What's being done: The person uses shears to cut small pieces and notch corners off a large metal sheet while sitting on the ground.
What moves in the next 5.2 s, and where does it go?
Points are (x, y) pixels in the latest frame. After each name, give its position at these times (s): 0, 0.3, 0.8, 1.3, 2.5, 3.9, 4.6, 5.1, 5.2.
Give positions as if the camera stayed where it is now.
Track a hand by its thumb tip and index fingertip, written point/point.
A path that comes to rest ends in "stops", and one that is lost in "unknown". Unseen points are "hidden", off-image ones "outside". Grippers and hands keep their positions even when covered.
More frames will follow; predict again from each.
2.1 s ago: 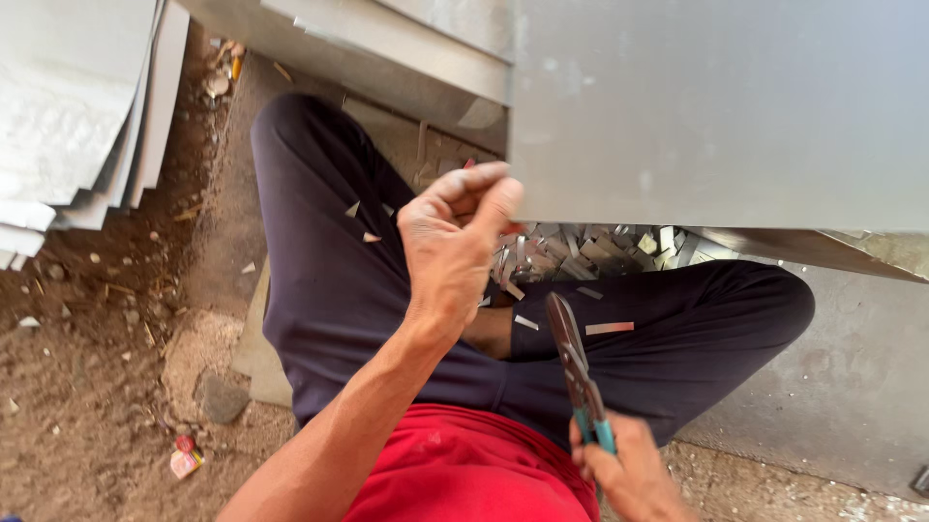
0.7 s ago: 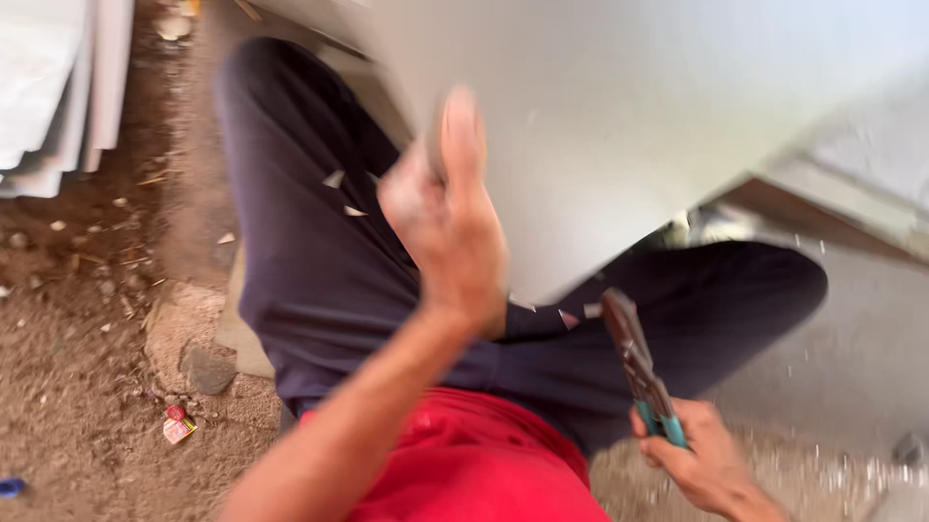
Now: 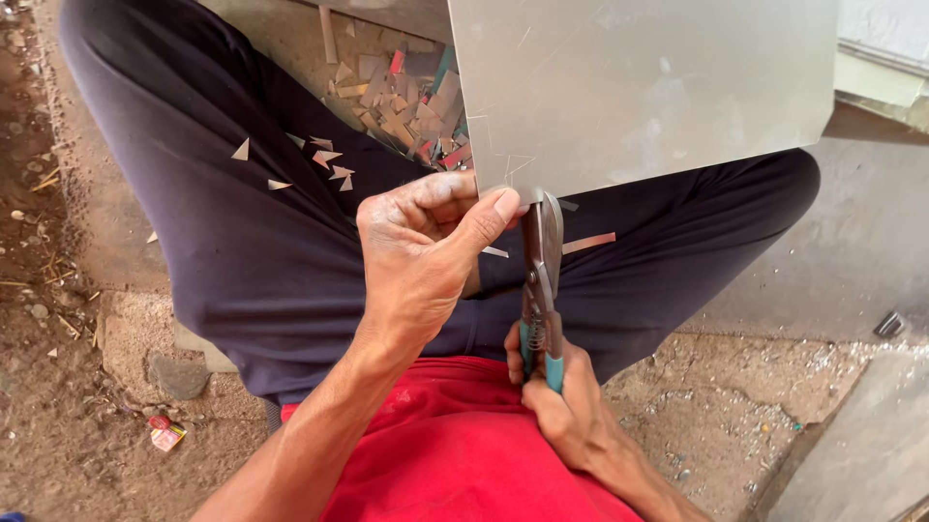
metal shears with teal handles: (541, 290) (535, 292) (628, 351) (604, 303) (445, 293) (603, 320) (598, 325) (614, 317) (614, 333)
large smooth metal sheet: (646, 87) (629, 95) (487, 112) (477, 130) (399, 76) (503, 58) (459, 20) (490, 58) (520, 104)
left hand: (507, 201)/(505, 184) (491, 179)/(489, 184) (588, 197)/(567, 215) (615, 216)/(613, 199) (337, 233)/(271, 227) (421, 200)/(433, 175) (461, 181)/(446, 162) (582, 200)/(579, 209) (632, 236)/(622, 231)
right hand: (535, 392)/(514, 348) (531, 381)/(513, 362) (594, 436)/(569, 381) (587, 389)/(567, 365) (473, 405)/(432, 321) (585, 396)/(576, 391) (575, 400)/(562, 392) (583, 399)/(565, 356) (580, 406)/(561, 353)

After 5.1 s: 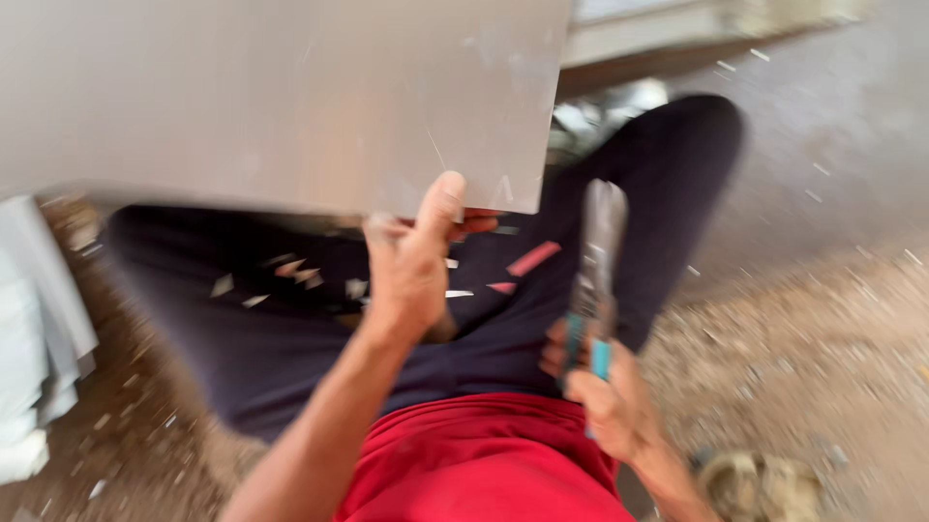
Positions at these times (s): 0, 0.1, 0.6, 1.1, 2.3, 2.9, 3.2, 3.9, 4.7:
metal shears with teal handles: (594, 283) (593, 300) (578, 278) (594, 329) (606, 331) (589, 286) (597, 295) (566, 291) (630, 291)
large smooth metal sheet: (305, 99) (362, 122) (389, 160) (370, 144) (398, 137) (396, 121) (387, 124) (388, 135) (259, 24)
left hand: (455, 183)/(475, 191) (529, 199)/(537, 196) (564, 214)/(558, 204) (530, 215)/(521, 202) (443, 245)/(437, 230) (446, 271)/(421, 228) (436, 284)/(441, 252) (426, 268)/(396, 243) (346, 221)/(360, 203)
right hand: (579, 378)/(557, 338) (569, 386)/(546, 335) (557, 370)/(540, 350) (584, 425)/(554, 356) (631, 414)/(602, 371) (626, 369)/(595, 318) (638, 378)/(602, 325) (624, 371)/(599, 333) (654, 361)/(643, 344)

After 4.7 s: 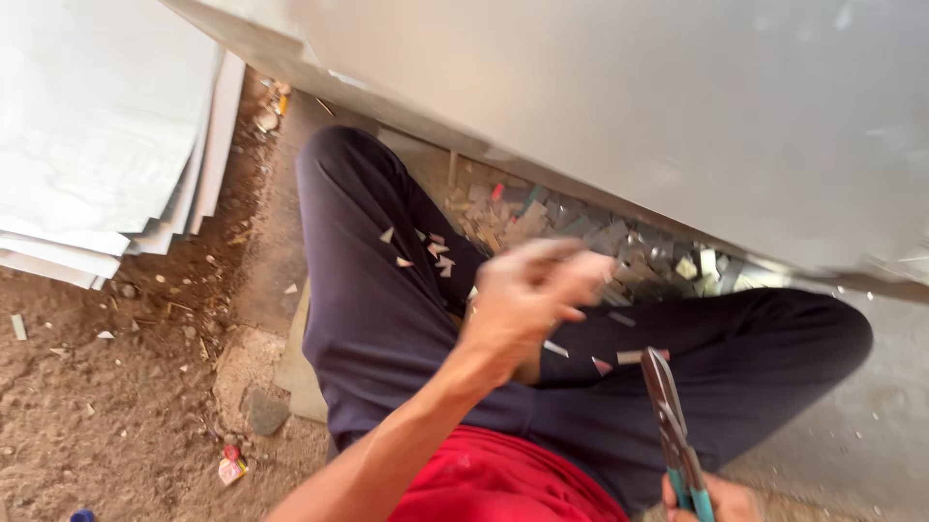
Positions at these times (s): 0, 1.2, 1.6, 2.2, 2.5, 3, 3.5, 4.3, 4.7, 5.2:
metal shears with teal handles: (674, 435) (532, 365) (550, 362) (539, 323) (499, 278) (516, 251) (629, 382) (635, 454) (656, 468) (656, 401)
large smooth metal sheet: (639, 101) (18, 171) stops
large stained metal sheet: (905, 223) (905, 223) (905, 223) (604, 69) (541, 91) (528, 88) (585, 104) (637, 90) stops
left hand: (596, 261)/(588, 250) (13, 282)/(9, 291) unknown
right hand: (668, 509)/(665, 488) (562, 449)/(539, 443) (567, 444)/(548, 432) (576, 393)/(541, 355) (556, 347)/(519, 315) (585, 288)/(581, 290) (616, 453)/(606, 443) (696, 518)/(662, 507) (718, 481)/(683, 460) (695, 507)/(616, 408)

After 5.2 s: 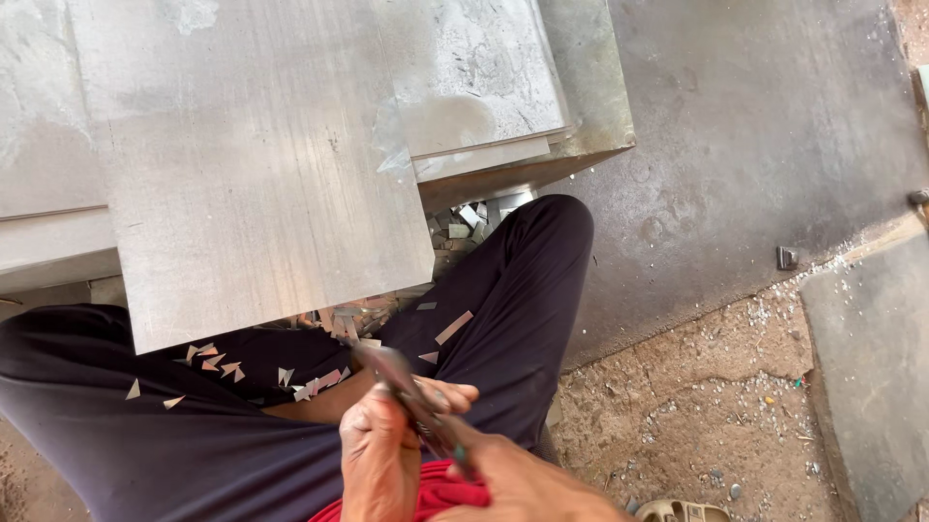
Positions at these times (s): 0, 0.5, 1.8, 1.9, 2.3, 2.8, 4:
metal shears with teal handles: (417, 406) (508, 365) (448, 353) (448, 354) (455, 344) (474, 370) (422, 394)
large stained metal sheet: (261, 160) (302, 179) (384, 218) (385, 222) (399, 221) (290, 260) (299, 251)
left hand: (375, 405)/(433, 413) (229, 320)/(256, 326) (290, 331)/(302, 311) (290, 331)/(301, 313) (240, 237)/(255, 295) (408, 277)/(420, 273) (276, 378)/(254, 324)
right hand: (448, 494)/(409, 426) (510, 429)/(490, 423) (486, 413)/(471, 394) (488, 409)/(477, 393) (500, 393)/(503, 390) (463, 465)/(447, 430) (470, 470)/(427, 425)

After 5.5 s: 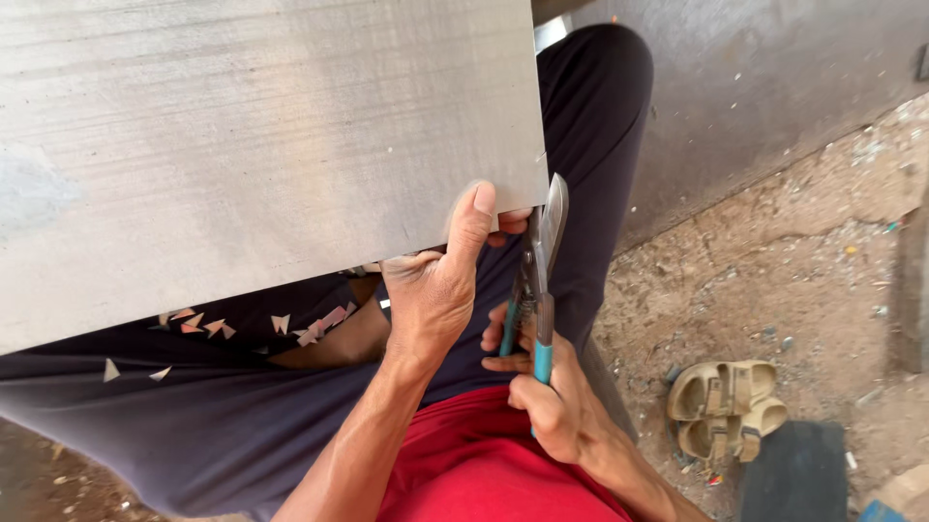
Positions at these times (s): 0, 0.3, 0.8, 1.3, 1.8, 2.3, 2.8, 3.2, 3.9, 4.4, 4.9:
metal shears with teal handles: (540, 276) (549, 272) (557, 297) (561, 257) (423, 288) (334, 306) (444, 276) (513, 283) (505, 258) (457, 290) (412, 290)
large stained metal sheet: (269, 145) (278, 153) (188, 157) (222, 84) (151, 95) (66, 178) (120, 217) (267, 199) (263, 196) (159, 205) (108, 214)
left hand: (485, 199)/(500, 197) (493, 203)/(503, 197) (475, 218)/(457, 208) (332, 148)/(383, 143) (96, 332)/(125, 312) (119, 342)/(126, 312) (190, 281)/(248, 303) (418, 226)/(432, 216) (427, 232)/(428, 216) (243, 296)/(257, 285) (190, 360)/(130, 313)
right hand: (523, 388)/(494, 317) (542, 370)/(519, 338) (577, 368)/(572, 360) (572, 340)/(561, 338) (482, 374)/(444, 348) (387, 388)/(363, 363) (487, 357)/(462, 327) (520, 401)/(479, 333) (498, 355)/(481, 339) (514, 335)/(509, 327) (480, 367)/(430, 318)

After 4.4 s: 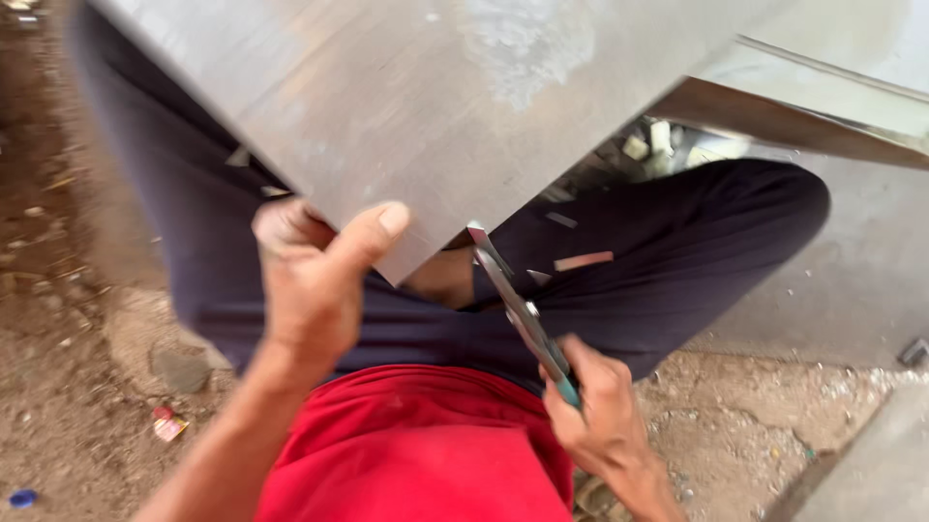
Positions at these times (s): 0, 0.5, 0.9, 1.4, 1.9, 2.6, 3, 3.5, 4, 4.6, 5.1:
metal shears with teal handles: (523, 316) (500, 295) (480, 276) (477, 306) (493, 286) (627, 351) (626, 360) (611, 362) (593, 376) (588, 385) (536, 328)
large stained metal sheet: (421, 101) (395, 83) (394, 83) (433, 99) (464, 101) (508, 101) (457, 63) (558, 162) (556, 182) (629, 201) (692, 183)
left hand: (434, 224)/(431, 219) (337, 246)/(296, 166) (321, 243)/(293, 169) (386, 238)/(364, 165) (413, 236)/(401, 172) (471, 247)/(487, 210) (444, 214)/(457, 202) (630, 288)/(634, 285) (636, 297)/(630, 281) (470, 249)/(472, 230) (492, 263)/(453, 237)
right hand: (554, 384)/(550, 374) (535, 399)/(492, 326) (511, 356)/(491, 324) (476, 419)/(455, 349) (490, 384)/(479, 365) (576, 430)/(562, 409) (585, 428)/(570, 410) (578, 446)/(562, 393) (562, 453)/(550, 416) (570, 471)/(546, 426) (556, 420)/(541, 406)

